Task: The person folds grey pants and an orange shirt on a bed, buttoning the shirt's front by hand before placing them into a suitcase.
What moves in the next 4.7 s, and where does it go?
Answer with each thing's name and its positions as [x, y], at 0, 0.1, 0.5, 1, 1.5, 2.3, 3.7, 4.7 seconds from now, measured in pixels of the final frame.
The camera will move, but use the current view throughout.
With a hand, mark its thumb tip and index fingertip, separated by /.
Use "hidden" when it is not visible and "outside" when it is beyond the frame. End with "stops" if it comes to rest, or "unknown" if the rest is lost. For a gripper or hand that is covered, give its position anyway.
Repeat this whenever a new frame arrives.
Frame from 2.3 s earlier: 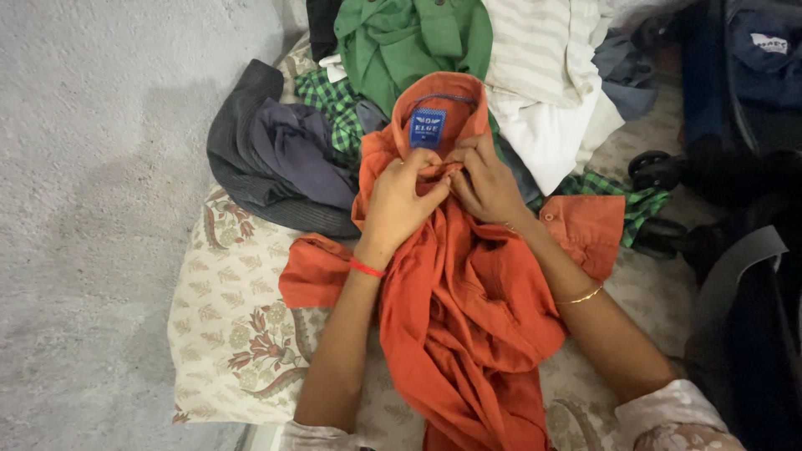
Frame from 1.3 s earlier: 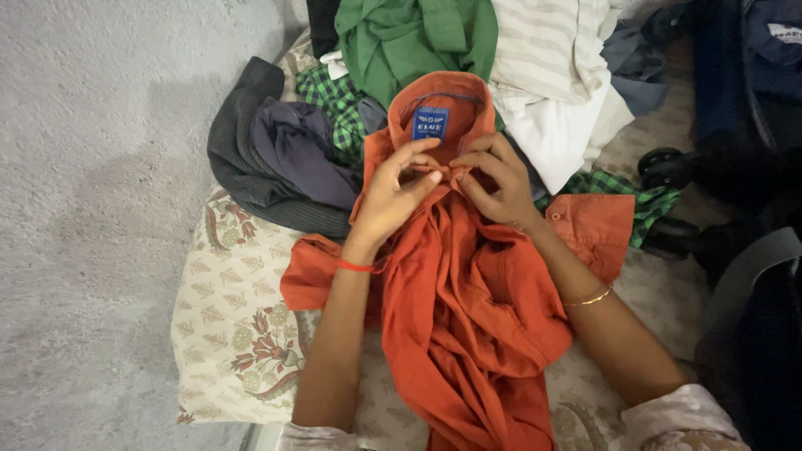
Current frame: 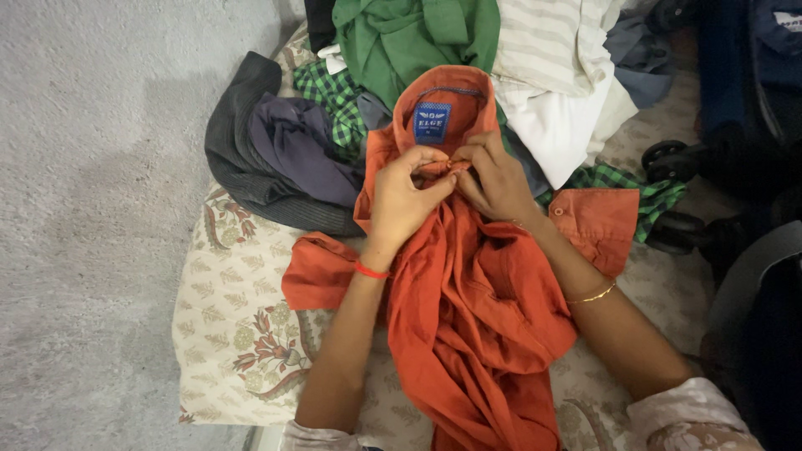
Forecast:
orange button-up shirt: [466, 266] [466, 266] [466, 270] [468, 271] [468, 275] [464, 286] [480, 289] [483, 289]
left hand: [455, 176]/[448, 159] [455, 175]/[450, 161] [451, 176]/[451, 167] [459, 177]/[448, 151] [437, 165]/[426, 145] [416, 189]/[410, 176] [474, 291]/[459, 278] [480, 300]/[467, 281]
right hand: [457, 173]/[460, 154] [456, 172]/[461, 154] [465, 177]/[463, 158] [468, 174]/[471, 156] [454, 181]/[460, 135] [506, 229]/[501, 217] [491, 294]/[505, 282] [485, 299]/[501, 276]

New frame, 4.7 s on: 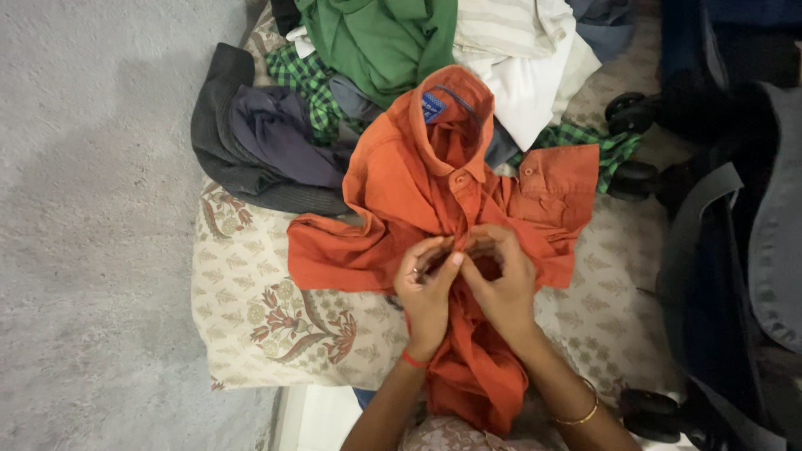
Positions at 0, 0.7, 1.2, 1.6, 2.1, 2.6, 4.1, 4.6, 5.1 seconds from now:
orange button-up shirt: [459, 244] [455, 252] [449, 251] [457, 255] [462, 255] [467, 260] [459, 256] stops
left hand: [457, 256]/[444, 239] [451, 254]/[452, 240] [439, 247]/[434, 230] [446, 249]/[440, 231] [452, 250]/[446, 237] [459, 257]/[445, 234] [452, 266]/[434, 245] stops
right hand: [461, 253]/[474, 230] [454, 262]/[459, 236] [456, 267]/[457, 247] [467, 255]/[465, 246] [473, 254]/[469, 245] [477, 255]/[479, 247] [469, 269]/[473, 252] [468, 272]/[469, 257] [465, 271]/[471, 262]

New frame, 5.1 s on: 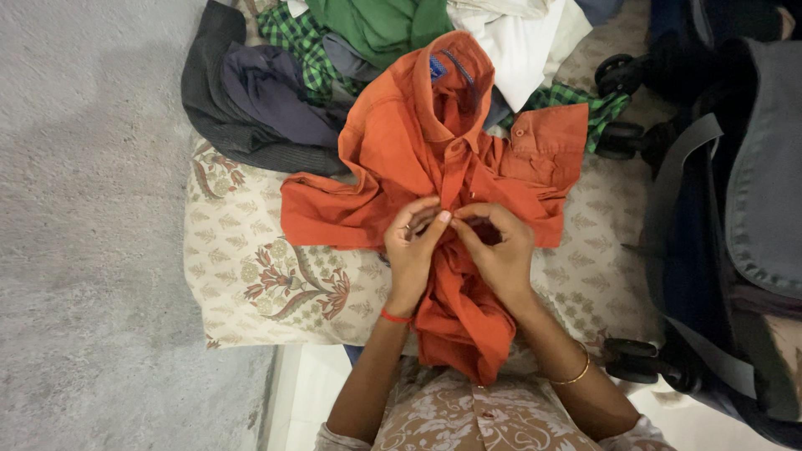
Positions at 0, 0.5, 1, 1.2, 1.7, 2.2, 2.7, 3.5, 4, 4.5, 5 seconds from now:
orange button-up shirt: [451, 209] [450, 206] [450, 209] [450, 208] [449, 209] [442, 203] [451, 161] [404, 143] [405, 136] [408, 133] [409, 186]
left hand: [444, 216]/[438, 200] [441, 213]/[421, 198] [443, 217]/[425, 195] [445, 218]/[424, 198] [444, 218]/[426, 207] [364, 140]/[344, 121] [170, 89]/[189, 97] [306, 196]/[286, 170] [441, 334]/[455, 292] [356, 305]/[366, 278] [334, 348]/[365, 315]
right hand: [457, 221]/[463, 213] [458, 219]/[455, 207] [460, 219]/[459, 208] [462, 220]/[461, 208] [464, 218]/[459, 209] [473, 147]/[479, 129] [726, 11]/[711, 3] [564, 157]/[556, 154] [548, 209]/[562, 163] [501, 226]/[490, 200] [551, 270]/[545, 254]

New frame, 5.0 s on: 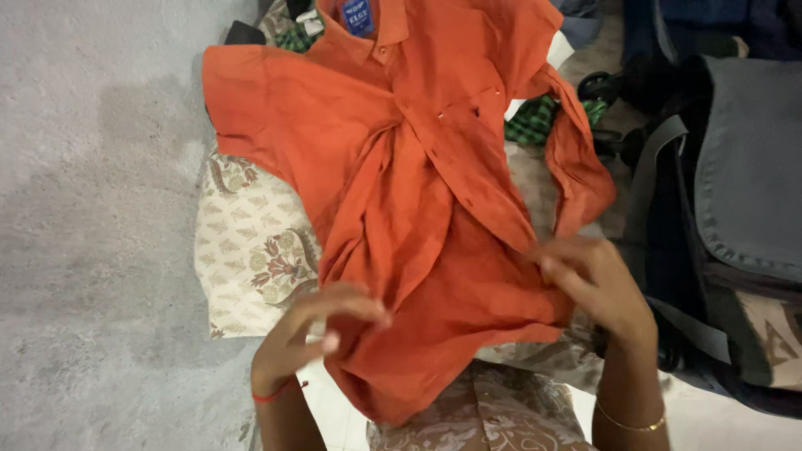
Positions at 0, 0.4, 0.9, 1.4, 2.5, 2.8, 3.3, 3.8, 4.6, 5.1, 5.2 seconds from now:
orange button-up shirt: [414, 182] [413, 183] [410, 179] [403, 174] [402, 179] [402, 178] [403, 176] [402, 178] [399, 178] stops
left hand: [340, 326]/[370, 298] [349, 282]/[332, 275] [295, 261]/[291, 254] [416, 382]/[432, 335] [398, 173]/[396, 173] [403, 174]/[404, 173] [404, 176]/[406, 173] [402, 176]/[405, 173] [399, 178]/[387, 165] [407, 235]/[401, 222] [407, 233]/[401, 224]
right hand: [542, 264]/[537, 251] [500, 283]/[495, 242] [571, 218]/[571, 206] [483, 292]/[492, 290] [424, 185]/[427, 172] [434, 171]/[431, 170] [420, 176]/[420, 173] [413, 186]/[415, 179] [412, 183]/[415, 170] [436, 235]/[439, 220] [439, 233]/[440, 222]

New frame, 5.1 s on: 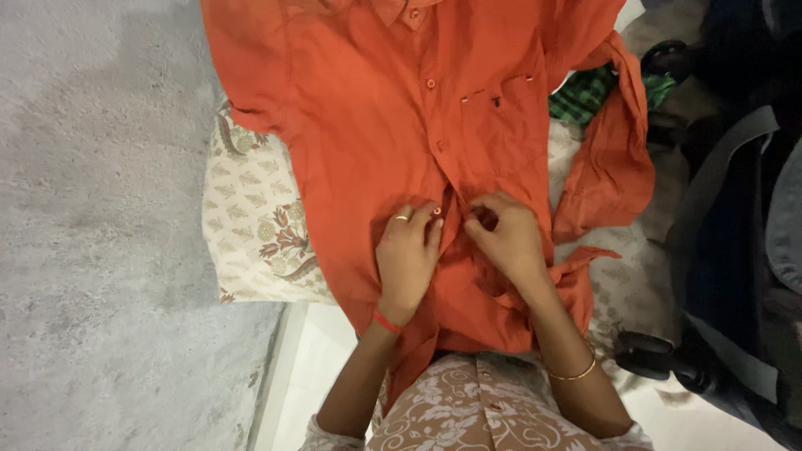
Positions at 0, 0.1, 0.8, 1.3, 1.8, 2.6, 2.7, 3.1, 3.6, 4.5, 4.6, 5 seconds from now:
orange button-up shirt: [432, 150] [431, 150] [435, 154] [433, 155] [432, 159] [441, 173] [442, 177] [446, 182] [443, 175] stops
left hand: [437, 221]/[432, 206] [437, 218]/[432, 208] [449, 225]/[449, 217] [445, 225]/[443, 215] [443, 226]/[439, 217] [438, 259]/[437, 244] [438, 278]/[438, 266] [447, 292]/[447, 281] [469, 283]/[465, 274] stops
right hand: [468, 221]/[473, 205] [472, 219]/[473, 207] [469, 230]/[466, 220] [455, 233]/[457, 221] [452, 234]/[457, 226] [469, 280]/[482, 263] [473, 300]/[486, 280] [502, 295]/[505, 281] [479, 288]/[485, 279] [490, 288]/[486, 279] [491, 284]/[485, 277] [475, 287]/[478, 278]

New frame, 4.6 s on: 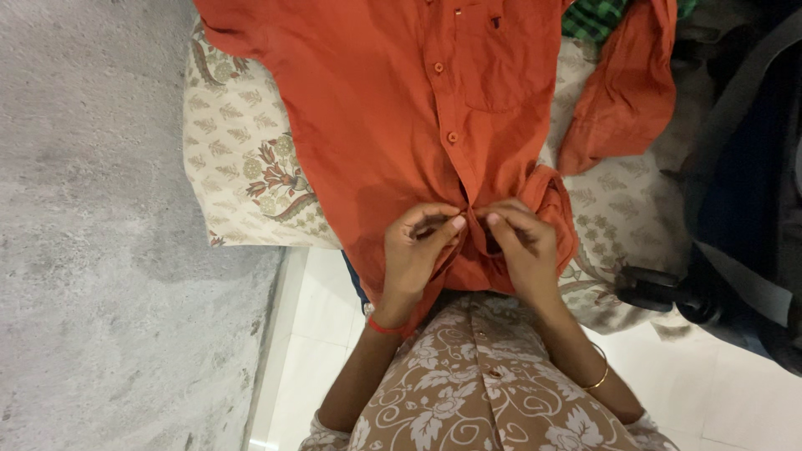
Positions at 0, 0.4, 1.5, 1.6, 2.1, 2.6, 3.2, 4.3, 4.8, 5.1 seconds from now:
left hand: [458, 221]/[457, 212] [461, 220]/[456, 208] [455, 210]/[448, 194] [455, 209]/[447, 193] [457, 198]/[432, 188] [444, 167]/[442, 145] [470, 243]/[467, 234] [492, 250]/[494, 246] [484, 246]/[490, 242] [488, 249]/[490, 238]
right hand: [484, 222]/[478, 215] [468, 225]/[471, 216] [467, 220]/[470, 212] [467, 219]/[471, 210] [472, 205]/[472, 195] [502, 209]/[510, 193] [528, 241]/[533, 226] [516, 255]/[512, 244] [506, 256]/[504, 244] [498, 255]/[502, 239]

